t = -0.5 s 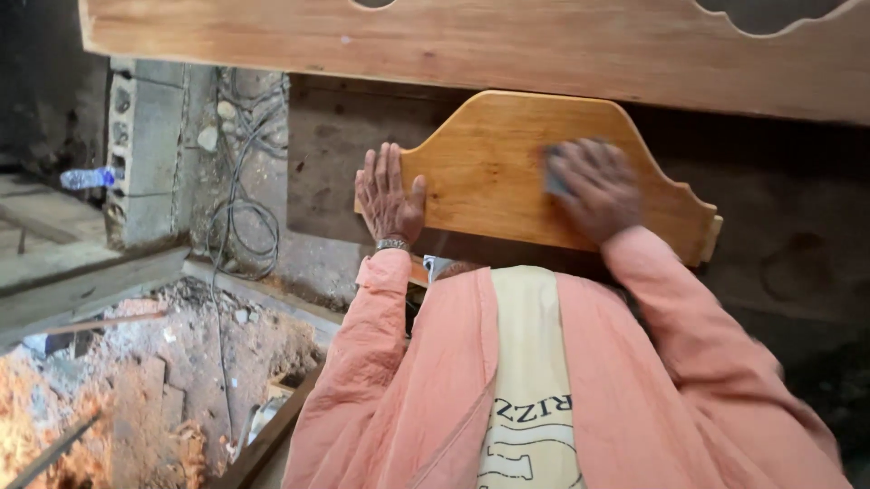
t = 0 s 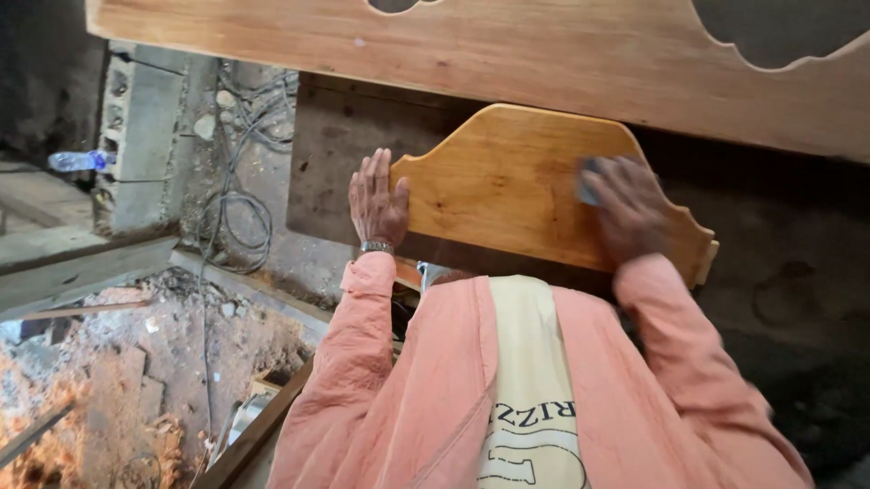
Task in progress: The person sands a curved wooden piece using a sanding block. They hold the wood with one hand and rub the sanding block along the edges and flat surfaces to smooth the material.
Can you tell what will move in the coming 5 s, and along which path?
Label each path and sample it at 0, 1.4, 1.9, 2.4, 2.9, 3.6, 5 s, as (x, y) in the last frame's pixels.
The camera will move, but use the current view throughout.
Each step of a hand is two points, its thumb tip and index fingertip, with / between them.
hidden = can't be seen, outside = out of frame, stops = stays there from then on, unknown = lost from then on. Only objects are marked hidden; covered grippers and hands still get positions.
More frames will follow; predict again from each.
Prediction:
dark gray sanding pad: (598, 182) (481, 159) (387, 195) (516, 199) (420, 197) (417, 186) hidden
left hand: (407, 180)/(386, 151) (452, 163)/(423, 129) (444, 178)/(408, 150) (574, 233)/(565, 184) (476, 189)/(448, 155) (463, 178)/(431, 144) (480, 188)/(466, 146)
right hand: (599, 196)/(583, 177) (516, 172)/(512, 141) (590, 176)/(603, 143) (706, 237)/(713, 215) (700, 230)/(699, 210) stops

